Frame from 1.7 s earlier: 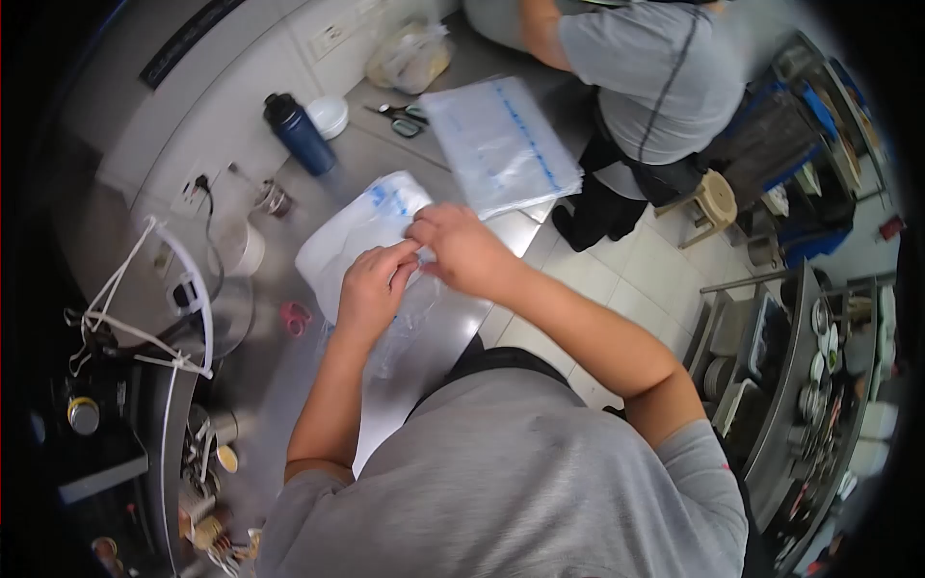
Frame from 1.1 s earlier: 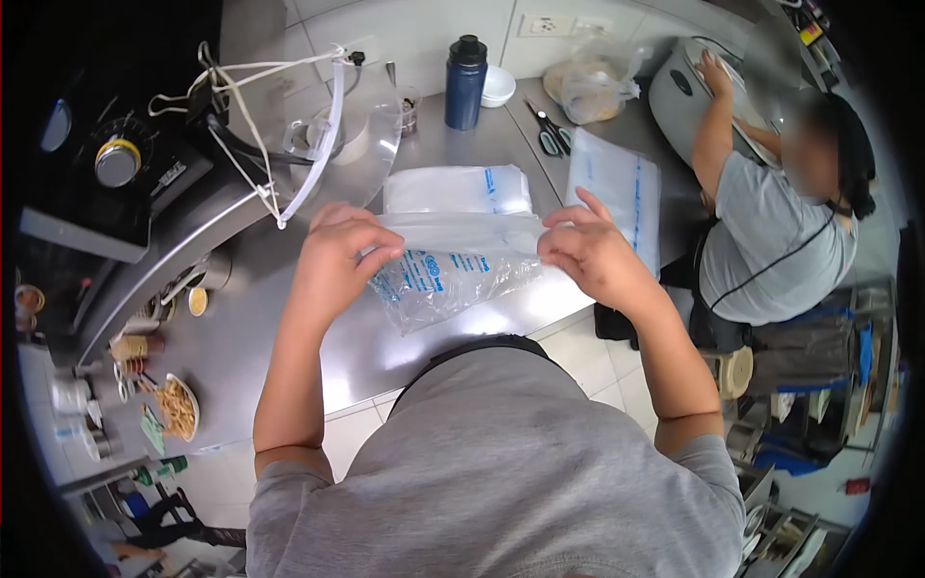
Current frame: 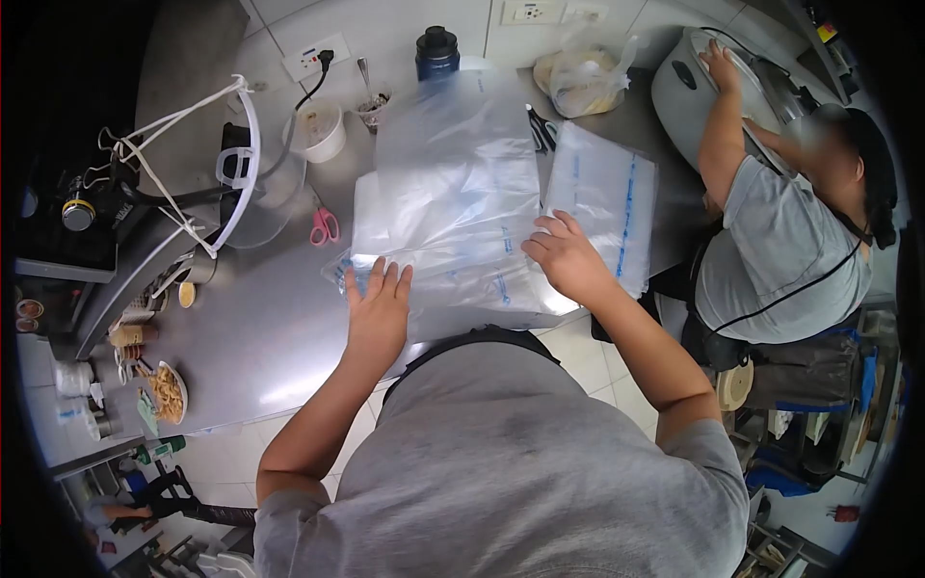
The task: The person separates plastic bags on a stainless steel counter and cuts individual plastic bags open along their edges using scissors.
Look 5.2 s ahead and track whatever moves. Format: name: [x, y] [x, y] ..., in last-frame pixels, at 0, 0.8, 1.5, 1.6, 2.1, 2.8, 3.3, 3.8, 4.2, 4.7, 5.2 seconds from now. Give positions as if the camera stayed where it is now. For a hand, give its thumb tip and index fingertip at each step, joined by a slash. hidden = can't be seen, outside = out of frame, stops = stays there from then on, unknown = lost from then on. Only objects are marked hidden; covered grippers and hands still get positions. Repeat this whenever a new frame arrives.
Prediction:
clear plastic bag with blue print: [455, 217] [466, 239] [545, 205] [527, 185] [462, 230] [467, 208] [463, 202] stops
left hand: [402, 308]/[406, 270] [449, 325]/[453, 317] [506, 51]/[502, 57] [489, 19]/[486, 26] [383, 135]/[383, 136] [478, 280]/[486, 258] [463, 278]/[468, 255] [451, 255]/[454, 247] [446, 251]/[444, 247] [449, 246]/[448, 238] [447, 248]/[445, 237]
right hand: [544, 257]/[535, 251] [506, 324]/[511, 318] [620, 91]/[627, 91] [637, 47]/[653, 45] [549, 246]/[554, 220] [539, 326]/[548, 289] [523, 337]/[523, 323] [529, 323]/[526, 308] [627, 229]/[625, 216] [685, 190]/[697, 192] [678, 192]/[691, 193]

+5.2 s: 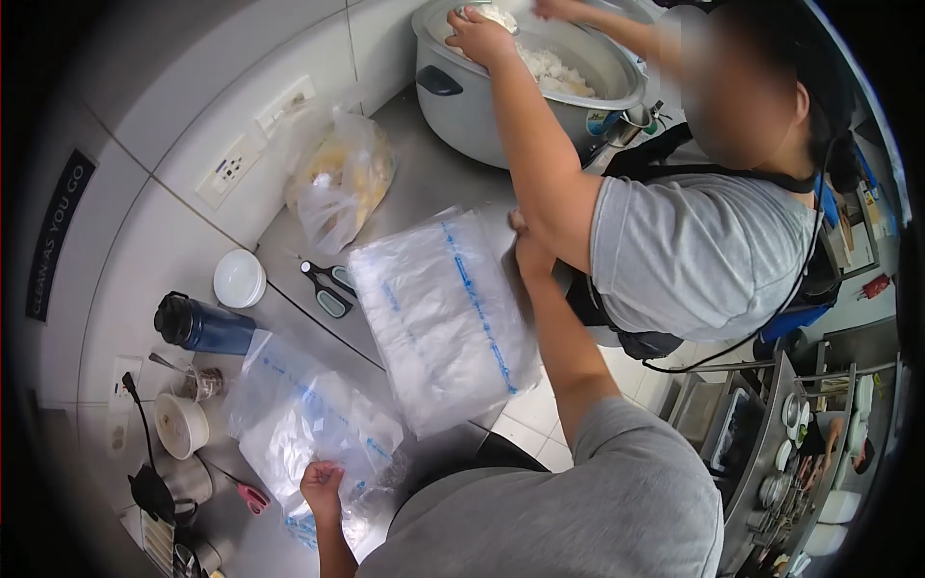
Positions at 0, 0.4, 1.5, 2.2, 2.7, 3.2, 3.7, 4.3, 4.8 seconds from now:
clear plastic bag with blue print: [318, 419] [311, 441] [312, 438] [323, 478] [305, 503] [305, 518] [305, 492] [301, 474] [314, 469]
black-handled kitchen scissors: [324, 283] [324, 283] [299, 304] [455, 482] [425, 503] [425, 503] [425, 503] [425, 503] [431, 475]
left hand: [341, 470]/[332, 465] [345, 480]/[326, 492] [311, 489]/[307, 490] [308, 509]/[299, 491] [323, 511]/[304, 493] [308, 521]/[302, 514] [307, 517]/[299, 519] [376, 496]/[407, 485] [380, 462]/[390, 457]
right hand: [517, 221]/[532, 208] [362, 476]/[354, 463] [313, 326]/[315, 311] [470, 497]/[469, 474] [376, 499]/[376, 480] [335, 522]/[303, 507] [355, 456]/[333, 440] [396, 471]/[391, 458] [451, 482]/[445, 458]

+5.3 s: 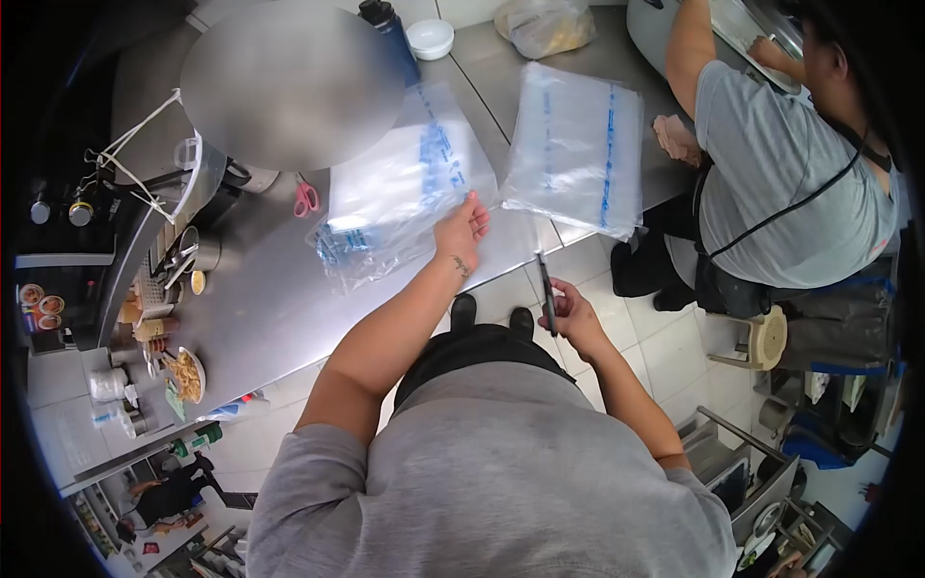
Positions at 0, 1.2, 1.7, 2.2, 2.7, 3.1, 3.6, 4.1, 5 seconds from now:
clear plastic bag with blue print: [412, 173] [416, 173] [422, 176] [446, 179] [471, 186] [479, 190] [444, 183] [403, 167] [424, 179]
black-handled kitchen scissors: [548, 293] [502, 243] [504, 251] [524, 231] [548, 194] [556, 156] [566, 149] [547, 272] [494, 256]
left hand: [473, 192]/[476, 205] [498, 199]/[501, 208] [501, 207]/[500, 219] [510, 227]/[511, 244] [515, 268]/[497, 278] [522, 281]/[507, 289] [396, 247]/[391, 234] [433, 224]/[434, 198] [465, 193]/[461, 196]
right hand: [532, 320]/[546, 281] [538, 240]/[491, 257] [528, 253]/[488, 264] [552, 236]/[501, 244] [578, 198]/[522, 195] [585, 144]/[542, 146] [544, 153]/[557, 144] [534, 294]/[540, 278] [526, 257]/[481, 271]

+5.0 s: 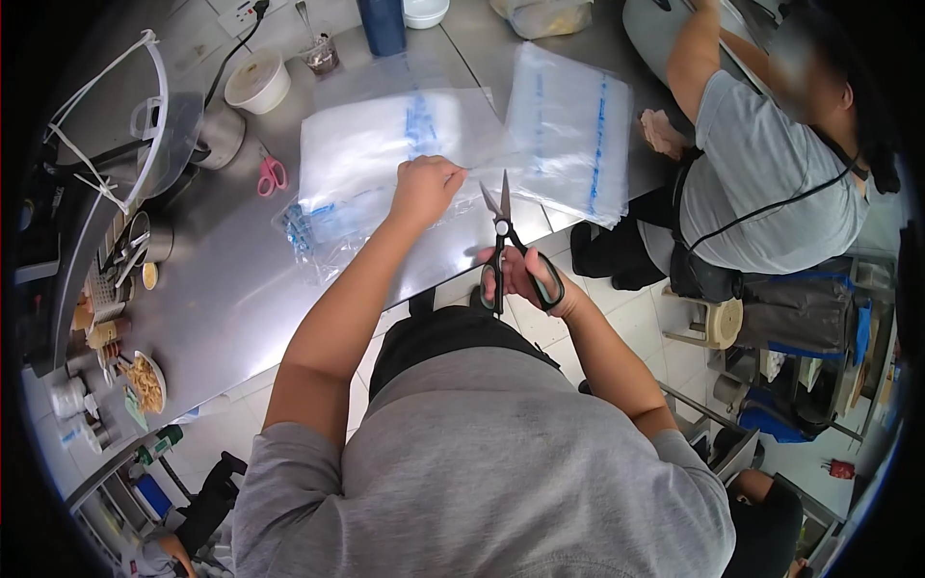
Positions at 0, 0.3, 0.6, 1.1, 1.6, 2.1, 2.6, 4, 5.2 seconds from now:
clear plastic bag with blue print: [416, 156] [411, 158] [409, 157] [414, 159] [421, 160] [421, 161] [455, 171] [436, 155] [450, 152]
black-handled kitchen scissors: [506, 246] [515, 234] [523, 223] [523, 231] [525, 234] [523, 228] [562, 198] [544, 285] [554, 246]
left hand: [462, 174]/[455, 176] [453, 174]/[449, 176] [457, 179]/[450, 166] [500, 177]/[507, 189] [513, 196]/[513, 204] [505, 195]/[500, 201] [531, 240]/[526, 245] [482, 225]/[479, 220] [504, 214]/[504, 205]
right hand: [540, 248]/[480, 258] [557, 230]/[487, 248] [560, 214]/[494, 230] [551, 232]/[498, 242] [534, 245]/[504, 247] [550, 230]/[499, 237] [578, 195]/[523, 190] [560, 298]/[525, 298] [583, 244]/[530, 256]

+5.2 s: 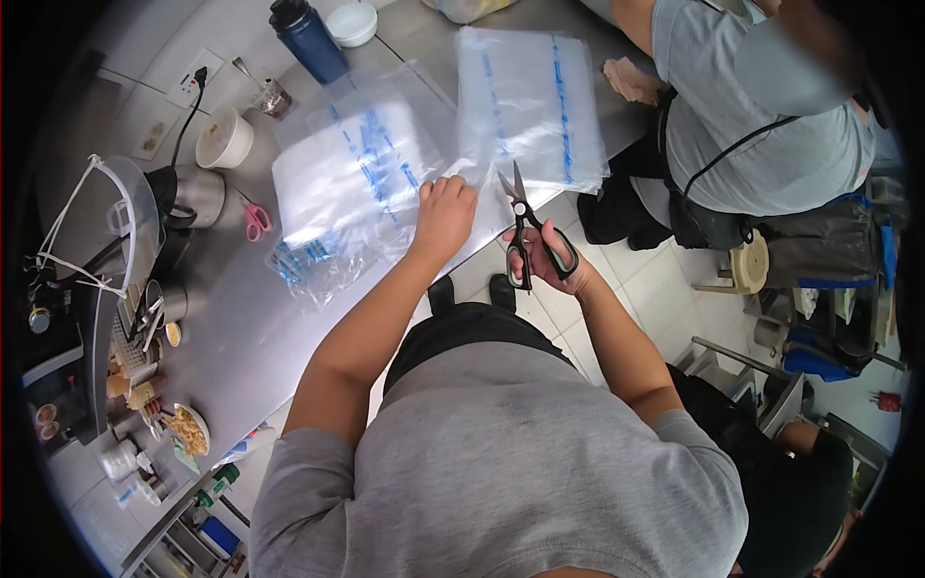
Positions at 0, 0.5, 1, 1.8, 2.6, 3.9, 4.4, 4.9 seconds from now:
clear plastic bag with blue print: [405, 159] [402, 158] [402, 164] [403, 165] [430, 165] [466, 128] [509, 114] [471, 114]
black-handled kitchen scissors: [526, 227] [525, 246] [524, 243] [522, 229] [527, 212] [527, 25] [541, 31] [499, 75]
left hand: [474, 205]/[471, 197] [484, 209]/[477, 189] [476, 209]/[471, 205] [489, 199]/[492, 196] [501, 223]/[498, 222] [468, 221]/[461, 190] [491, 186]/[476, 163] [469, 185]/[465, 146]
right hand: [554, 219]/[506, 242] [557, 239]/[510, 265] [554, 238]/[504, 260] [548, 229]/[503, 247] [552, 215]/[505, 226] [550, 43]/[547, 29] [556, 48]/[559, 31] [501, 102]/[521, 71]

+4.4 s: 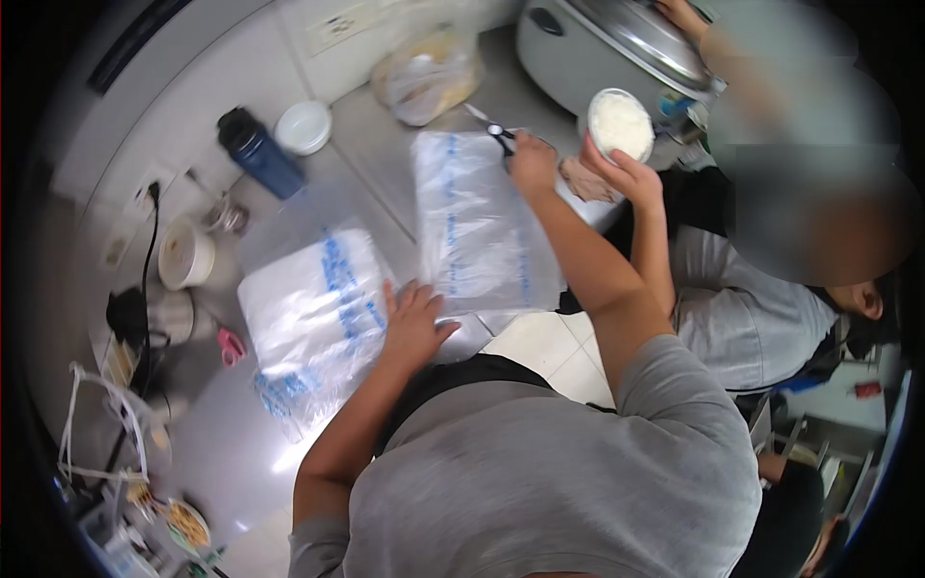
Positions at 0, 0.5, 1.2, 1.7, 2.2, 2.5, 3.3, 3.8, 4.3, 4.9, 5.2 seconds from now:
clear plastic bag with blue print: [470, 246] [433, 261] [341, 322] [333, 313] [325, 305] [318, 318] [317, 396] [306, 330] [291, 316] [328, 408] [318, 481]
black-handled kitchen scissors: [500, 136] [461, 226] [504, 463] [510, 468] [504, 449] [472, 427] [467, 428] [428, 388] [422, 390] [371, 343] [358, 455]
left hand: [455, 325]/[439, 299] [436, 333]/[429, 295] [323, 313]/[311, 280] unknown
right hand: [515, 155]/[519, 135] [464, 255]/[483, 220] [488, 468]/[497, 470] [492, 475]/[505, 477] [481, 460]/[505, 454] [452, 446]/[477, 434] [453, 442]/[467, 421] [406, 404]/[430, 382] [406, 406]/[421, 387] [344, 392]/[358, 345] [342, 509]/[334, 443]

